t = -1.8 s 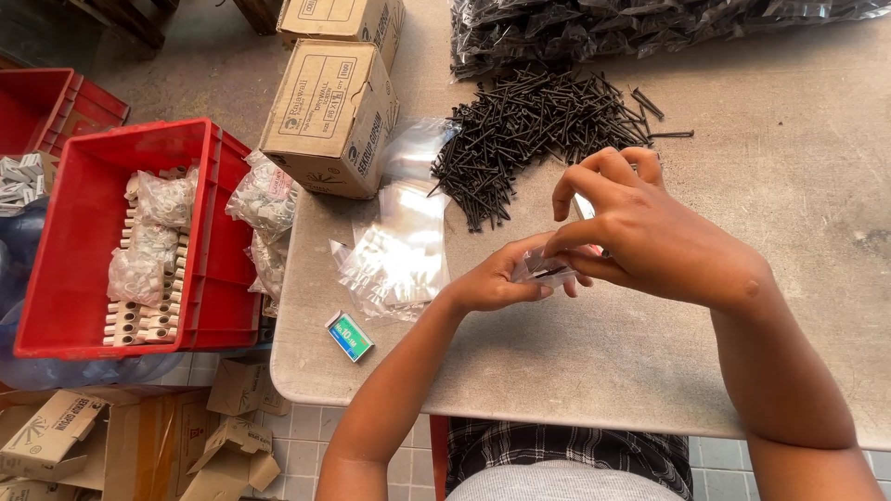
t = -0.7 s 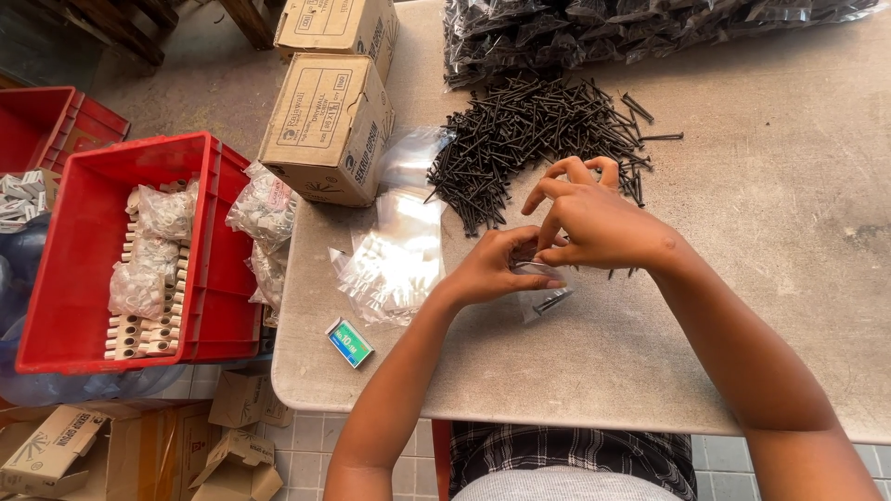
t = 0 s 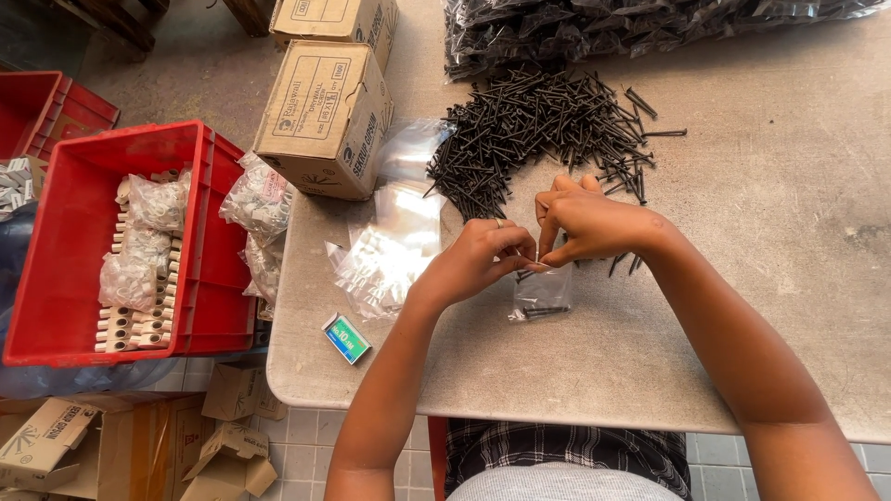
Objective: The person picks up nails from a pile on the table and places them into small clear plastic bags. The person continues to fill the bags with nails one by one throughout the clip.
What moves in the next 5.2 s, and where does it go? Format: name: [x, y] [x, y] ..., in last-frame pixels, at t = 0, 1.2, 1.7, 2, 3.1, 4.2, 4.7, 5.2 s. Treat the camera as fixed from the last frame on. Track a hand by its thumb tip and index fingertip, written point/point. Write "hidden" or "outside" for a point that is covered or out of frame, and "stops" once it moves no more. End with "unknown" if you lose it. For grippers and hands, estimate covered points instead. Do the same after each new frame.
small clear plastic bag: [540, 292] [525, 231] [533, 226] [532, 223] [532, 252] [444, 190] stops
first bunch of black nails: [543, 310] [513, 255] [513, 252] [522, 243] hidden hidden hidden hidden
second bunch of black nails: hidden hidden hidden hidden hidden [514, 208] [501, 209] [532, 225]
left hand: [533, 267]/[526, 261] [534, 226]/[537, 218] [530, 222]/[528, 217] [537, 265]/[533, 219] [556, 282]/[566, 246] [482, 191]/[472, 179] stops
right hand: [543, 268]/[545, 266] [534, 238]/[537, 219] [531, 246]/[534, 251] [545, 231]/[534, 225] [535, 244]/[519, 244] [523, 213]/[518, 211] [502, 217]/[511, 212] [548, 229]/[554, 222]

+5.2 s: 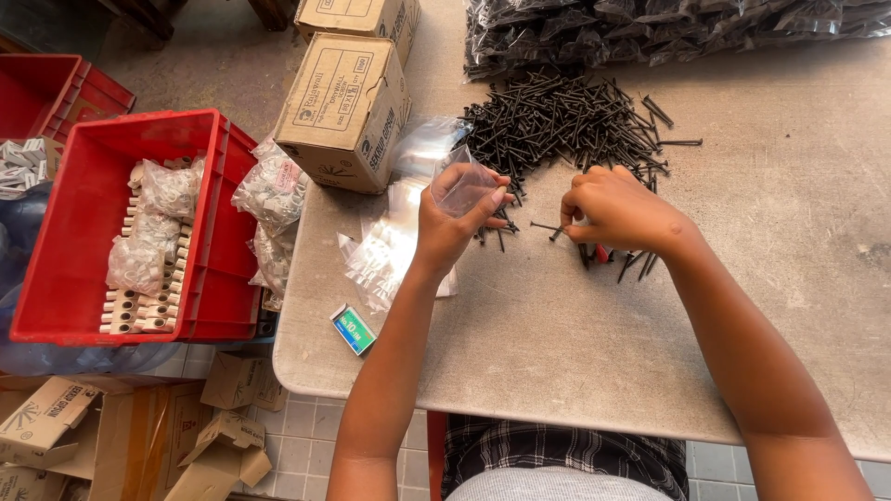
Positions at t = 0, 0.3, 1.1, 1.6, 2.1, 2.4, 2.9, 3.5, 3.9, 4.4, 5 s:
small clear plastic bag: [466, 186] [478, 191] [525, 219] [545, 231] [550, 238] [547, 238] [554, 250] [554, 254] [558, 247] [553, 257] [479, 191]
second bunch of black nails: [550, 230] [559, 229] [572, 199] [583, 173] [550, 208] [549, 217] [549, 240] [545, 251] hidden hidden hidden
left hand: [507, 191]/[495, 181] [521, 205]/[512, 189] [558, 241]/[546, 224] [572, 258]/[560, 241] [581, 257]/[566, 242] [580, 258]/[565, 245] [585, 271]/[570, 255] [583, 273]/[572, 256] [579, 278]/[564, 262] [571, 283]/[563, 259] [520, 211]/[514, 192]
right hand: [567, 234]/[572, 228] [568, 237]/[560, 210] [557, 246]/[563, 235] [588, 184]/[585, 179] [556, 215]/[557, 194] [559, 224]/[560, 216] [563, 240]/[560, 234] [546, 256]/[547, 244] [545, 256]/[545, 248] [559, 251]/[557, 248] [560, 188]/[565, 185]

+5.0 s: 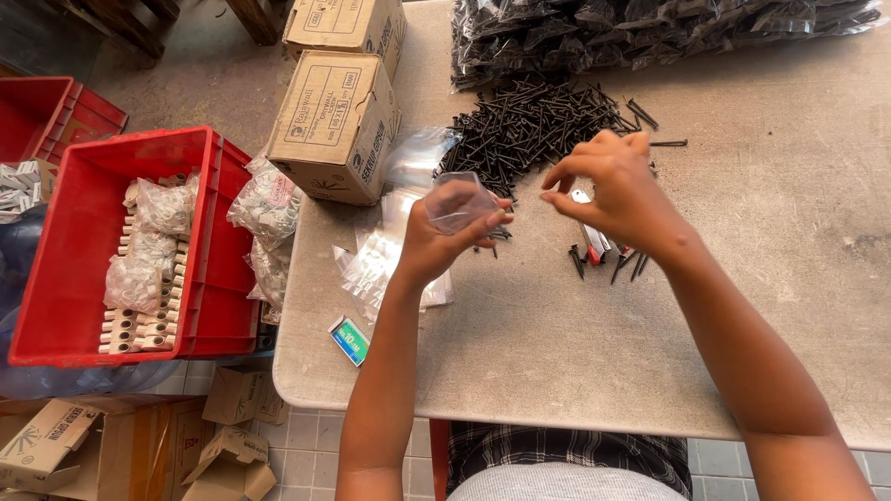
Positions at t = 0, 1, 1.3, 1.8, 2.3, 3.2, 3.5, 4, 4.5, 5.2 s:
small clear plastic bag: [462, 203] [516, 227] [495, 216] [453, 193] [453, 195] [460, 197] [463, 200] [501, 237] [514, 241] [515, 249]
pair of black nails: hidden [556, 232] [563, 201] [524, 227] [521, 229] [513, 221] [517, 195] [502, 223] [511, 219] [522, 247]
left hand: [503, 221]/[498, 203] [529, 246]/[528, 230] [516, 237]/[509, 225] [486, 205]/[472, 192] [485, 207]/[472, 197] [488, 208]/[475, 196] [495, 215]/[481, 202] [527, 252]/[518, 236] [538, 263]/[534, 240] [544, 267]/[523, 255]
right hand: [544, 196]/[549, 193] [577, 232]/[568, 209] [577, 201]/[573, 185] [526, 214]/[516, 172] [521, 216]/[526, 213] [518, 222]/[526, 218] [520, 198]/[518, 208] [514, 222]/[516, 218] [529, 220]/[536, 217] [525, 250]/[539, 248]

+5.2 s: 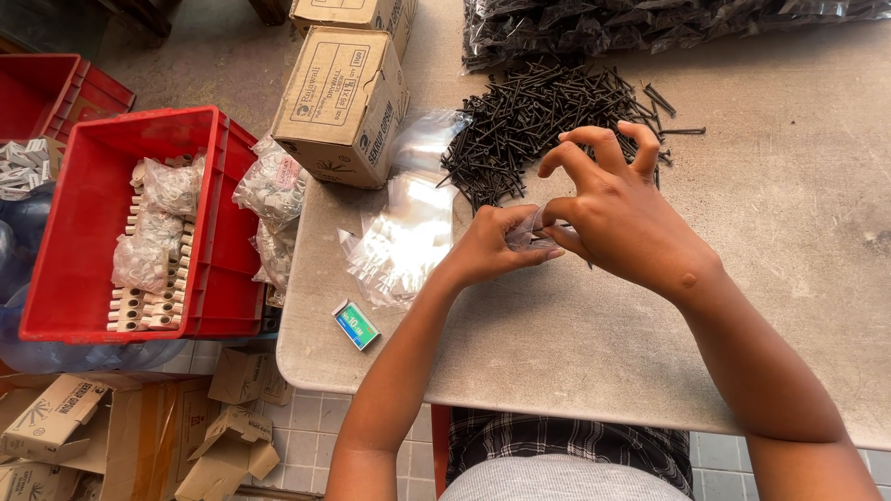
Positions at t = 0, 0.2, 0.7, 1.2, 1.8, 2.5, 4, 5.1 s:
small clear plastic bag: [530, 235] [530, 235] [533, 239] [552, 254] [492, 197] [458, 185] [491, 200] [485, 191]
left hand: [560, 254]/[539, 242] [558, 254]/[539, 243] [554, 261]/[546, 246] [558, 276]/[562, 253] [534, 236]/[531, 200] [494, 189]/[482, 168] [528, 224]/[517, 200] [476, 205]/[515, 177]
right hand: [542, 236]/[556, 234] [540, 237]/[556, 231] [542, 249]/[558, 240] [575, 269]/[585, 254] [570, 129]/[566, 129] [528, 191]/[529, 185] [546, 187]/[546, 184] [555, 179]/[559, 182]

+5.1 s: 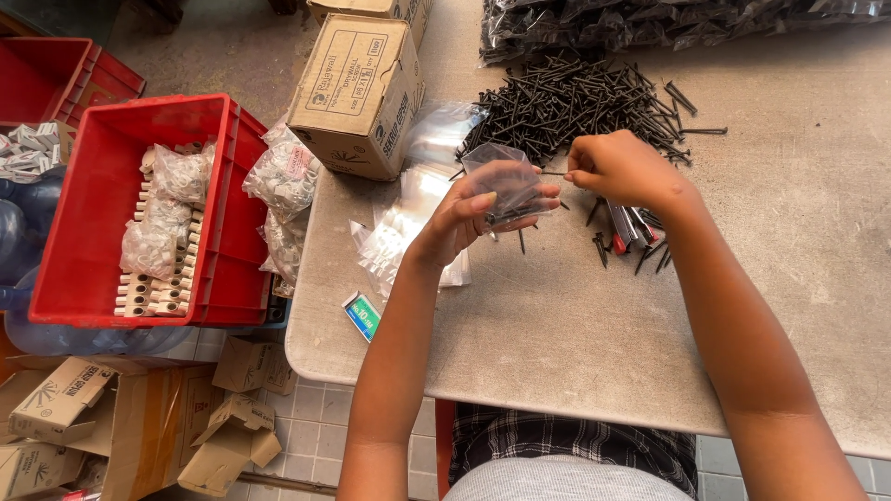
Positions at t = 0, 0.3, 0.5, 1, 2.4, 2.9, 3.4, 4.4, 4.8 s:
small clear plastic bag: [504, 188] [503, 195] [512, 196] [540, 198] [556, 171] [553, 162] [554, 165] [542, 176] [538, 180]
single black nail: [554, 173] [570, 155] [585, 157] [644, 144] hidden hidden hidden hidden hidden
left hand: [495, 202]/[534, 175] [444, 201]/[540, 178] [437, 192]/[542, 176] [533, 217]/[524, 140] [533, 199]/[531, 168] [521, 186]/[515, 155] [526, 192]/[513, 160] [527, 194]/[510, 164] [520, 189]/[508, 167]
right hand: [571, 178]/[575, 181] [593, 165]/[590, 150] [611, 170]/[611, 150] [667, 152]/[671, 139] [563, 186]/[552, 171] [558, 185]/[550, 158] [560, 187]/[552, 162] [554, 199]/[545, 171] [549, 203]/[541, 175]

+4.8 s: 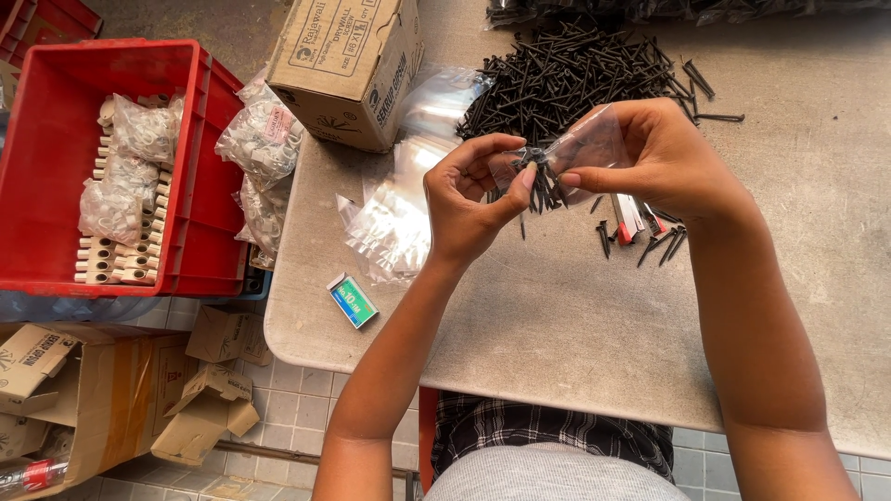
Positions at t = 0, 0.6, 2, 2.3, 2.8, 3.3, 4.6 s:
small clear plastic bag: [554, 161] [549, 166] [565, 202] [562, 217] [566, 218] [570, 228] [475, 141]
single black nail: hidden hidden hidden [572, 190] [588, 220] hidden hidden
left hand: [533, 171]/[521, 144] [537, 173]/[519, 142] [598, 210]/[583, 206] [597, 226]/[597, 200] [599, 241]/[597, 206] [594, 255]/[589, 222] [511, 149]/[466, 115]
right hand: [565, 188]/[557, 157] [558, 190]/[549, 161] [588, 193]/[597, 194] [590, 222]/[595, 226] [607, 208]/[611, 203] [582, 231]/[571, 230] [530, 171]/[533, 163]

